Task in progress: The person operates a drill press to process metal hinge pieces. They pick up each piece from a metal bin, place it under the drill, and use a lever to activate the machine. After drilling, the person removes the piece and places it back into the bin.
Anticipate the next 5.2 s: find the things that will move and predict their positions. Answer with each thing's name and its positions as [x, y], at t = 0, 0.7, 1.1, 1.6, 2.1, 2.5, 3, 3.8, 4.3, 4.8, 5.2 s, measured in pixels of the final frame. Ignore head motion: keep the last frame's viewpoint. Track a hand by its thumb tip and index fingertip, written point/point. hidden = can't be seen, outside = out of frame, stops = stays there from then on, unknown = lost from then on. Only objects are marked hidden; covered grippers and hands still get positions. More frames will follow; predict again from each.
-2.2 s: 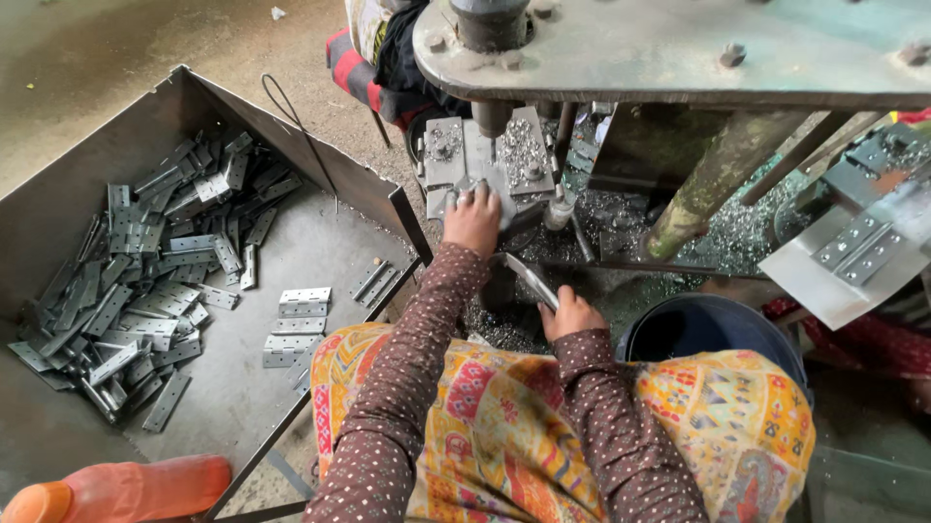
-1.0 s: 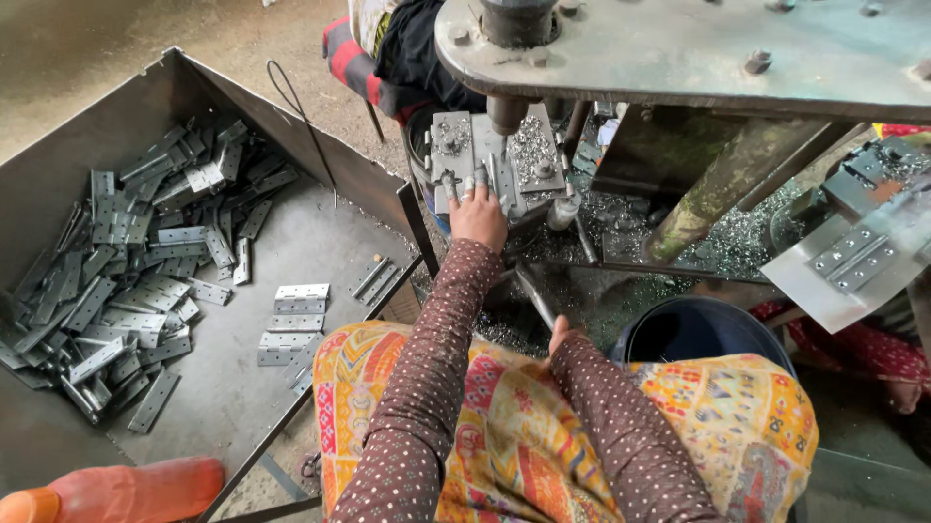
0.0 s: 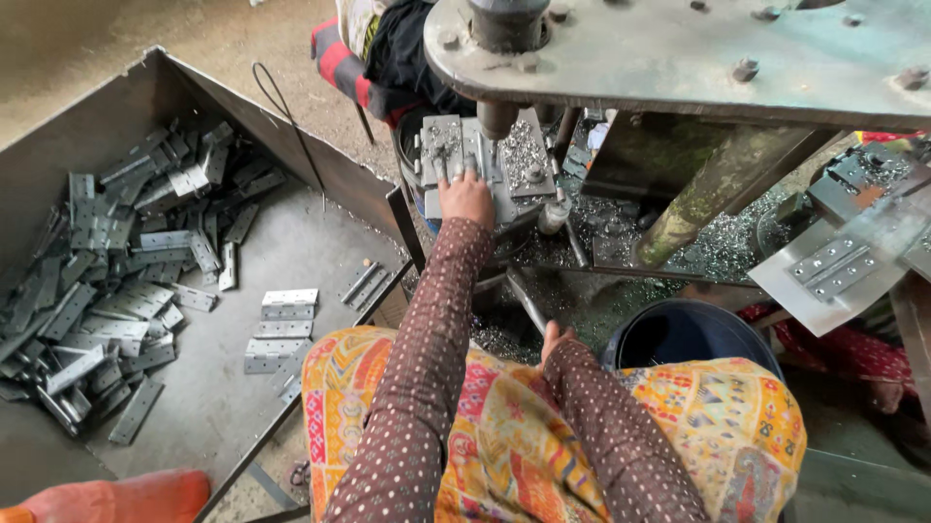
metal drill press lever: [527, 302] [544, 301] [551, 276] [528, 275] [523, 287] [529, 290] [526, 306] [533, 301] [530, 301] [529, 291] [529, 285]
steel hinge: [482, 151] [479, 145] [479, 145] [479, 145] [479, 145] [479, 145] [481, 147] [474, 130] hidden hidden hidden
steel hinge: [289, 305] [289, 305] [289, 288] [329, 266] [383, 237] [492, 194] [488, 191] [487, 174] [485, 161] [486, 146] [507, 226]
left hand: [484, 191]/[480, 193] [485, 202]/[486, 197] [296, 280]/[265, 272] [378, 254]/[371, 240] [362, 267]/[375, 246] [489, 229]/[499, 205] [484, 217]/[478, 215] [483, 198]/[481, 197] [485, 199]/[479, 203] [480, 191]/[480, 190] [495, 243]/[491, 233]
right hand: [538, 362]/[558, 326] [545, 350]/[572, 329] [556, 295]/[576, 288] [536, 299]/[553, 294] [529, 313]/[547, 306] [539, 314]/[556, 307] [542, 344]/[564, 329] [545, 356]/[567, 326] [541, 360]/[566, 329] [541, 336]/[560, 316] [539, 309]/[557, 298]

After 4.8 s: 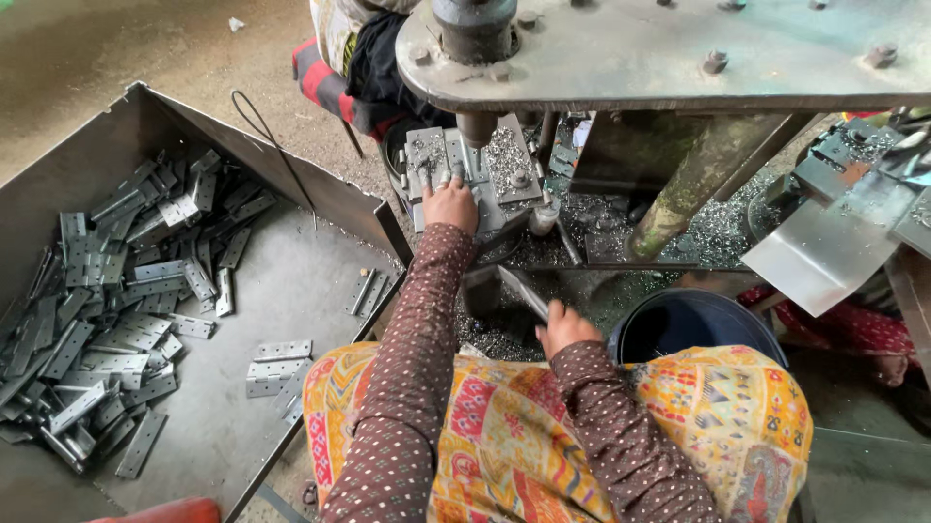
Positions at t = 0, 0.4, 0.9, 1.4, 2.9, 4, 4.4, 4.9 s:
steel hinge: [467, 154] [493, 231] [452, 205] [475, 205] [480, 160] [465, 154] stops
steel hinge: [291, 404] [291, 404] [291, 404] [291, 404] [291, 404] [259, 402] [293, 295] [478, 210]
left hand: [467, 199]/[467, 197] [484, 248]/[480, 239] [463, 229]/[453, 197] [482, 220]/[470, 213] [478, 193]/[476, 201] [290, 393]/[289, 384] [313, 303]/[317, 282] [483, 231]/[476, 207]
right hand: [540, 337]/[558, 316] [535, 310]/[551, 298] [536, 315]/[553, 302] [543, 345]/[558, 323] [545, 357]/[566, 327] [553, 312]/[572, 302] [545, 316]/[563, 302] [541, 320]/[555, 306]

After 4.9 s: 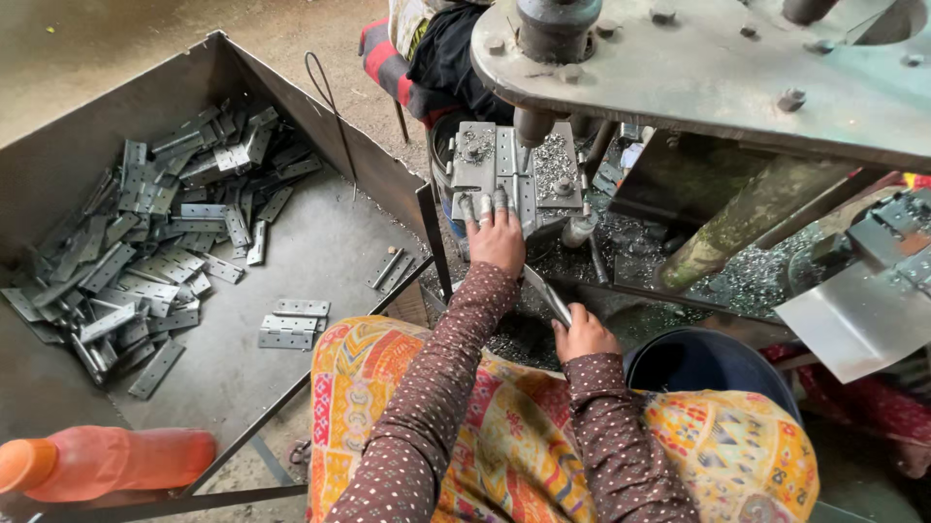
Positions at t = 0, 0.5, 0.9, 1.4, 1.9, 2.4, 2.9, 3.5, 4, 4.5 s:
steel hinge: [512, 150] [512, 150] [512, 150] [512, 150] [506, 130] [504, 126] hidden hidden hidden hidden
steel hinge: [516, 200] [517, 177] [514, 184] [509, 186] [511, 169] [510, 165] [511, 157] [506, 195] [506, 179] [519, 215]
left hand: [512, 225]/[510, 200] [514, 209]/[509, 199] [514, 210]/[508, 201] [513, 217]/[507, 211] [511, 208]/[504, 200] [505, 199]/[501, 190] [500, 194]/[500, 191] [498, 240]/[499, 228] [512, 196]/[506, 194] [512, 244]/[504, 220]
right hand: [553, 323]/[570, 311] [551, 343]/[571, 337] [544, 358]/[570, 335] [545, 355]/[569, 329] [547, 351]/[573, 326] [545, 355]/[572, 329] [545, 357]/[573, 331] [548, 327]/[568, 320] stops

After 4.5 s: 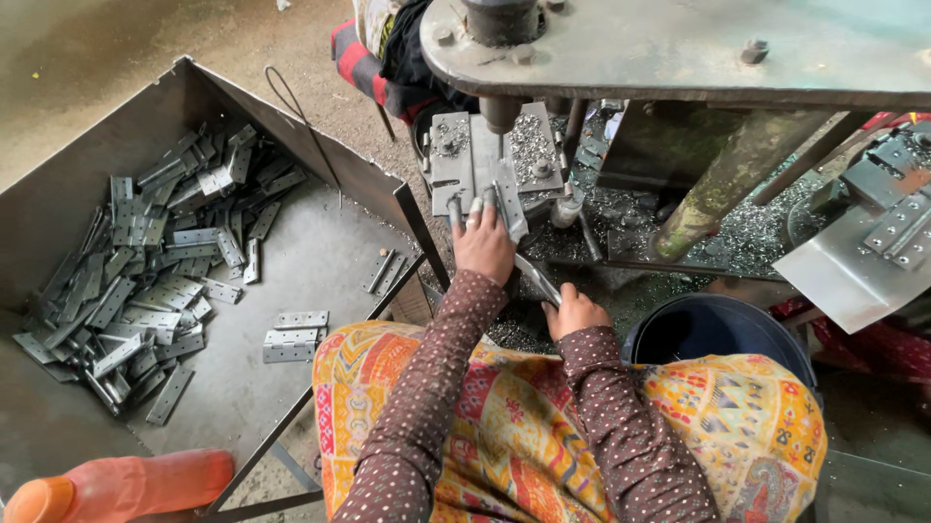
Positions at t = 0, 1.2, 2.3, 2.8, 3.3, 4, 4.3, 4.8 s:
metal drill press lever: [538, 280] [535, 287] [538, 295] [555, 272] [552, 274] [557, 280] [548, 288] [541, 296]
steel hinge: [502, 200] [492, 167] [488, 145] hidden hidden hidden hidden hidden
steel hinge: [289, 346] [289, 346] [289, 346] [289, 346] [277, 355] [399, 220] [508, 189] [496, 189]
left hand: [501, 230]/[490, 206] [494, 200]/[487, 203] [476, 186]/[485, 179] [378, 254]/[357, 230] [316, 346]/[276, 336] [397, 254]/[408, 238] [523, 221]/[521, 209] [504, 209]/[495, 204]
right hand: [544, 304]/[566, 298] [546, 342]/[571, 314] [551, 340]/[571, 318] [569, 307]/[594, 300] [566, 309]/[591, 300] [564, 310]/[590, 302] [556, 320]/[579, 313] [553, 344]/[577, 321]

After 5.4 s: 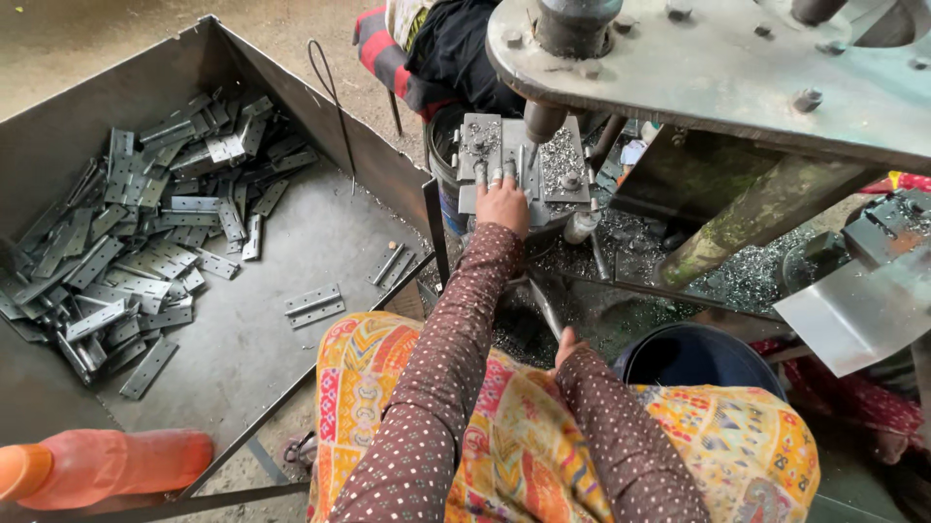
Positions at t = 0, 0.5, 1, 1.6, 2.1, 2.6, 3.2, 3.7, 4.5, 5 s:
metal drill press lever: [545, 307] [547, 309] [545, 314] [558, 280] [563, 287] [554, 289] [548, 301] [545, 302] [550, 308] [559, 280]
steel hinge: [521, 174] [519, 162] [517, 157] [533, 225] [533, 186] [522, 189] [522, 177] [518, 161] [518, 147] [518, 139]
left hand: [526, 198]/[517, 200] [519, 192]/[514, 193] [519, 186]/[519, 187] [532, 241]/[531, 227] [519, 213]/[519, 194] [522, 226]/[513, 214] [526, 206]/[517, 205] [519, 198]/[516, 200] [519, 184]/[513, 191] [339, 235]/[342, 228]
right hand: [545, 361]/[572, 328] [547, 360]/[573, 329] [547, 367]/[573, 353] [568, 310]/[595, 308] [568, 310]/[596, 309] [561, 315]/[586, 312] [547, 360]/[571, 341] [542, 365]/[569, 339] [550, 360]/[579, 338] [568, 321]/[597, 311]

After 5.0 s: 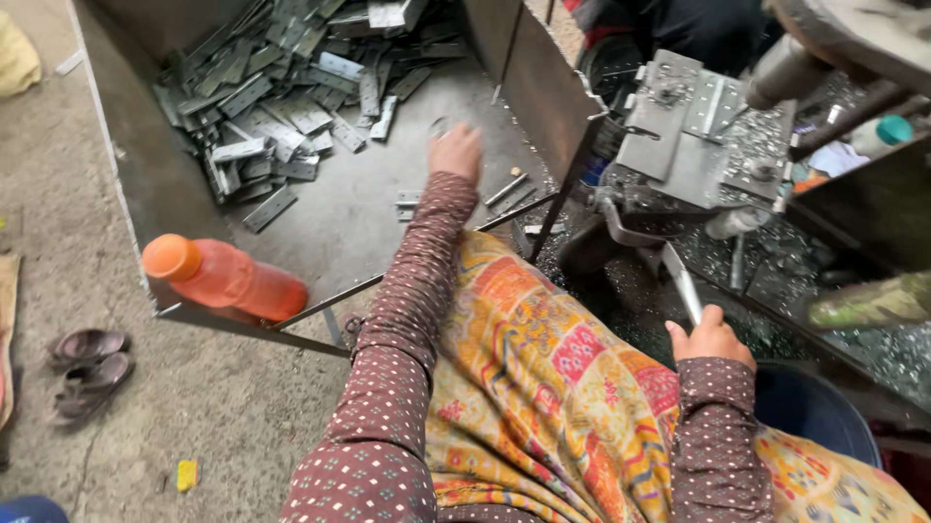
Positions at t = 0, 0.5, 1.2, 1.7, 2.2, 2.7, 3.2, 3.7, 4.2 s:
metal drill press lever: [682, 283] [680, 292] [686, 294] [671, 292] [660, 294] [669, 287] stops
steel hinge: [713, 106] [713, 106] [713, 106] [713, 106] [713, 106] [713, 106] [720, 96] [720, 87] hidden
steel hinge: [410, 206] [405, 223] [410, 204] [717, 185] [713, 168] [718, 164] [721, 146] [721, 129] [727, 118]
left hand: [476, 153]/[481, 146] [400, 203]/[400, 198] [434, 205]/[441, 183] [684, 215]/[691, 178] [686, 186]/[679, 168] [686, 187]/[681, 173] [686, 193]/[674, 173] [684, 176]/[676, 170] [679, 171]/[677, 165]
right hand: [673, 328]/[710, 331] [668, 331]/[707, 331] [676, 335]/[713, 341] [659, 335]/[694, 334] [647, 346]/[680, 337] [647, 347]/[688, 334] stops

